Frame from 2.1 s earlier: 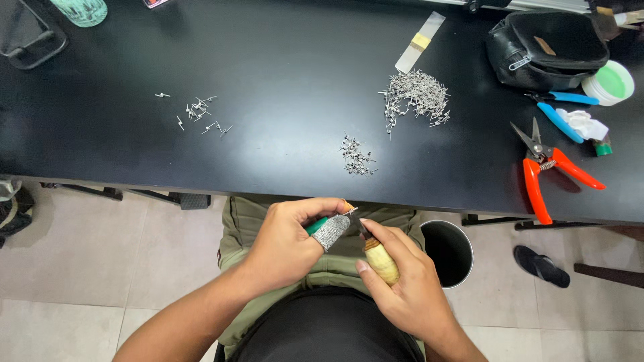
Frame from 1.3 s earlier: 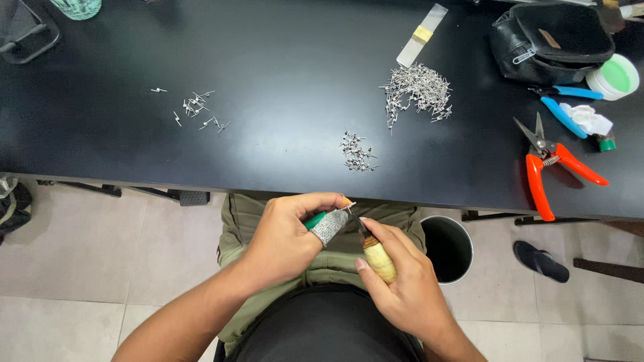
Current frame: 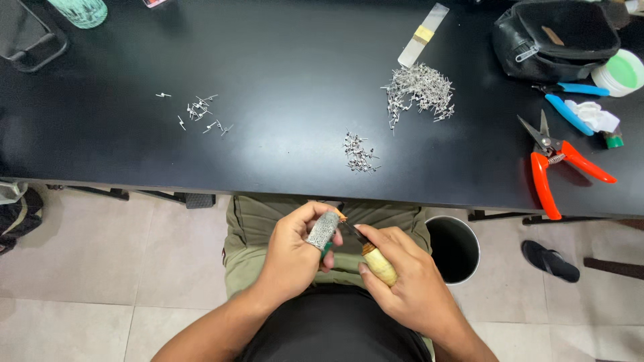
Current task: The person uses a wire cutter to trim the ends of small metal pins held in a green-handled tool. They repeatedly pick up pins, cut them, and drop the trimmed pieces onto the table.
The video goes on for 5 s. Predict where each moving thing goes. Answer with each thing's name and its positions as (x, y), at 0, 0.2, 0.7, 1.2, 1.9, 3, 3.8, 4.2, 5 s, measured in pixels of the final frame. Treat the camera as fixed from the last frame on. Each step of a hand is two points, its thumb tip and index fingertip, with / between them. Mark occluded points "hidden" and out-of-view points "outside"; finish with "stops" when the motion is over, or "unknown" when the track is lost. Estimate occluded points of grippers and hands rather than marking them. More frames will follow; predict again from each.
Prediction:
green-handled pin vise: (326, 247) hidden hidden hidden (358, 223) (373, 221) (367, 224) (359, 216) (199, 139)
cutting tool with bulbous cream handle: (376, 261) (374, 260) (393, 262) (397, 284) (446, 147) (466, 148) (466, 148) (466, 148) (446, 148)
red-handled wire cutters: (554, 159) (554, 159) (554, 159) (554, 159) (554, 159) (397, 227) (389, 232) (462, 216) (551, 146)
left hand: (334, 222)/(343, 224) (335, 232)/(338, 221) (329, 288)/(332, 273) (331, 294)/(316, 298) (367, 186)/(379, 175) (384, 187)/(380, 182) (377, 185)/(371, 190) (363, 174)/(360, 183) (211, 127)/(207, 124)
right hand: (363, 268)/(357, 228) (362, 266)/(356, 227) (393, 269)/(378, 253) (396, 283)/(371, 277) (430, 157)/(440, 122) (389, 246)/(402, 194) (380, 247)/(396, 198) (466, 235)/(472, 178) (430, 159)/(436, 123)

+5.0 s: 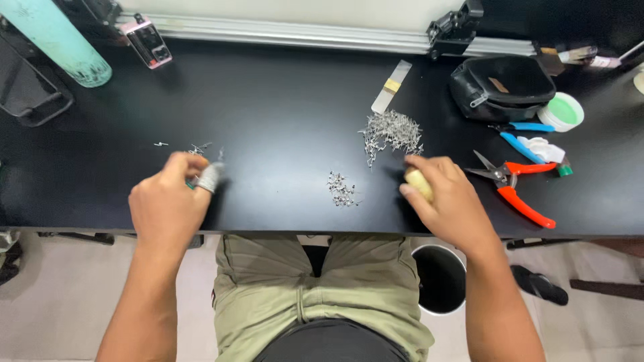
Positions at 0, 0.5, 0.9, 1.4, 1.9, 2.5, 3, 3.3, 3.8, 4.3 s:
green-handled pin vise: (192, 183) (225, 207) (248, 219) (277, 234) (308, 250) (310, 251) (301, 249) (300, 250) (308, 256) (303, 244)
cutting tool with bulbous cream handle: (418, 182) (370, 204) (409, 198) (411, 239) (371, 276) (370, 281) (367, 278) (366, 279) (365, 280) (363, 286)
left hand: (204, 172)/(200, 169) (247, 202)/(236, 172) (334, 235)/(349, 216) (332, 255)/(366, 231) (335, 247)/(341, 229) (341, 252)/(345, 232) (329, 245)/(341, 243) (333, 246)/(342, 243) (319, 248)/(333, 228) (315, 250)/(335, 233)
right hand: (404, 193)/(407, 161) (359, 209)/(354, 196) (376, 199)/(392, 186) (376, 234)/(388, 222) (351, 280)/(355, 238) (351, 283)/(353, 244) (350, 276)/(352, 241) (349, 277)/(351, 242) (349, 280)/(352, 243) (346, 288)/(347, 248)

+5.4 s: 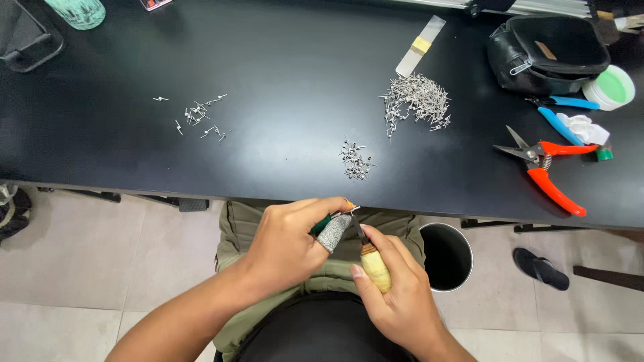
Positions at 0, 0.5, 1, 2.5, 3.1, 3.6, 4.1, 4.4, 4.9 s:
green-handled pin vise: (320, 225) (316, 219) (309, 215) (313, 201) (311, 187) (316, 189) (338, 222) hidden hidden
cutting tool with bulbous cream handle: (374, 266) (373, 267) (425, 245) (385, 167) (416, 154) (384, 172) (446, 181) (435, 228) (433, 237)
left hand: (311, 236)/(348, 205) (329, 226)/(349, 210) (302, 228)/(342, 211) (330, 199)/(341, 181) (329, 180)/(336, 159) (336, 184)/(341, 163) (360, 208)/(371, 201) (354, 233)/(382, 224) (340, 238)/(373, 234)
right hand: (357, 268)/(363, 228) (357, 269)/(361, 230) (400, 251)/(410, 210) (386, 180)/(372, 162) (398, 169)/(391, 149) (378, 183)/(377, 168) (404, 180)/(428, 160) (397, 230)/(412, 212) (390, 235)/(403, 227)

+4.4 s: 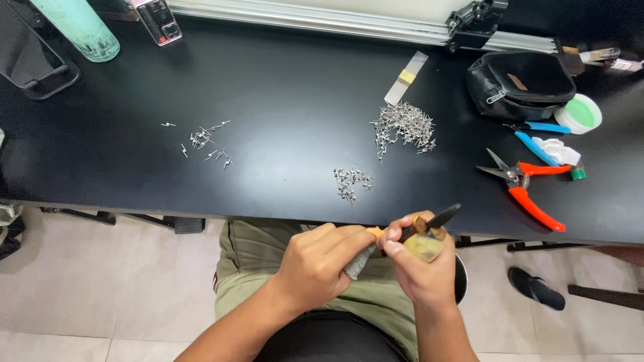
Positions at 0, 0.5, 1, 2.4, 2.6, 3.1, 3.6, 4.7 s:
green-handled pin vise: hidden hidden hidden (314, 242) (316, 240) (319, 238) (322, 239) (326, 254)
cutting tool with bulbous cream handle: (425, 240) (423, 248) (391, 254) (377, 278) (378, 279) (375, 275) (378, 272) (380, 277)
left hand: (350, 245)/(376, 236) (337, 250)/(368, 245) (347, 233)/(358, 215) (342, 242)/(354, 233) (310, 249)/(348, 221) (327, 245)/(351, 226) (332, 245)/(353, 226) (341, 234)/(353, 235)
right hand: (390, 243)/(403, 226) (383, 247)/(395, 239) (368, 264)/(390, 213) (360, 276)/(363, 241) (361, 279)/(365, 241) (358, 275)/(364, 240) (360, 277)/(361, 239) (362, 280)/(364, 245)

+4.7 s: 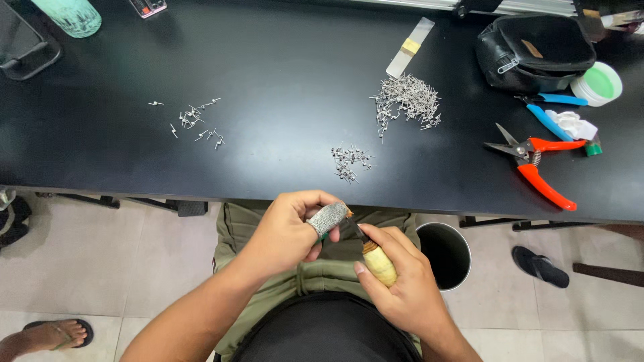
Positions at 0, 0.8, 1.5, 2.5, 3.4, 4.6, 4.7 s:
green-handled pin vise: (321, 238) (318, 229) (315, 220) (314, 226) hidden hidden hidden
cutting tool with bulbous cream handle: (377, 261) (378, 259) (373, 256) (380, 258) (382, 255) (403, 246) (403, 246)
small metal pin: (350, 213) (342, 204) (348, 208) (342, 203) (344, 205) hidden hidden
left hand: (337, 217)/(349, 218) (338, 218)/(346, 208) (344, 225)/(350, 212) (340, 221)/(341, 206) (305, 237)/(340, 211) (328, 242)/(333, 235) (340, 256)/(338, 250)
right hand: (359, 265)/(361, 228) (361, 265)/(362, 225) (356, 261)/(359, 224) (362, 265)/(362, 225) (365, 262)/(363, 221) (405, 245)/(381, 230) (400, 251)/(385, 234)

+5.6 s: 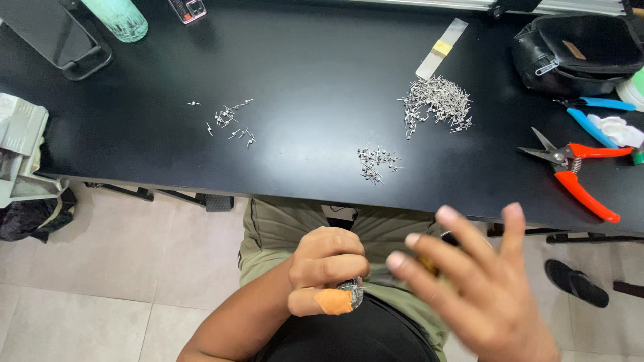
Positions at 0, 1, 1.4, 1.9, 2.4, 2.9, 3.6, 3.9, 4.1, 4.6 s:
green-handled pin vise: hidden (376, 240) (373, 240) (371, 240) (372, 241) (277, 173) (265, 159) (313, 176) (322, 179) hidden
cutting tool with bulbous cream handle: (427, 261) (494, 166) (494, 166) (494, 166) (494, 166) (494, 166) (464, 166) (412, 170) (412, 168) (458, 217)
red-handled wire cutters: (567, 162) (501, 243) (407, 244) (400, 244) (400, 244) (584, 174) (574, 168) stops
left hand: (350, 291)/(335, 295) (374, 204)/(381, 204) (380, 210)/(384, 204) (377, 210)/(380, 206) (374, 203)/(379, 207) (307, 163)/(310, 156) (286, 147)/(287, 129) (331, 169)/(334, 153) (340, 173)/(343, 153) (369, 221)/(397, 214)
right hand: (420, 275)/(397, 257) (474, 250)/(485, 204) (395, 255)/(405, 204) (388, 254)/(398, 208) (388, 254)/(396, 208) (564, 183)/(590, 151) (429, 176)/(445, 131) (403, 184)/(401, 165) (401, 180)/(401, 160) (414, 218)/(432, 199)

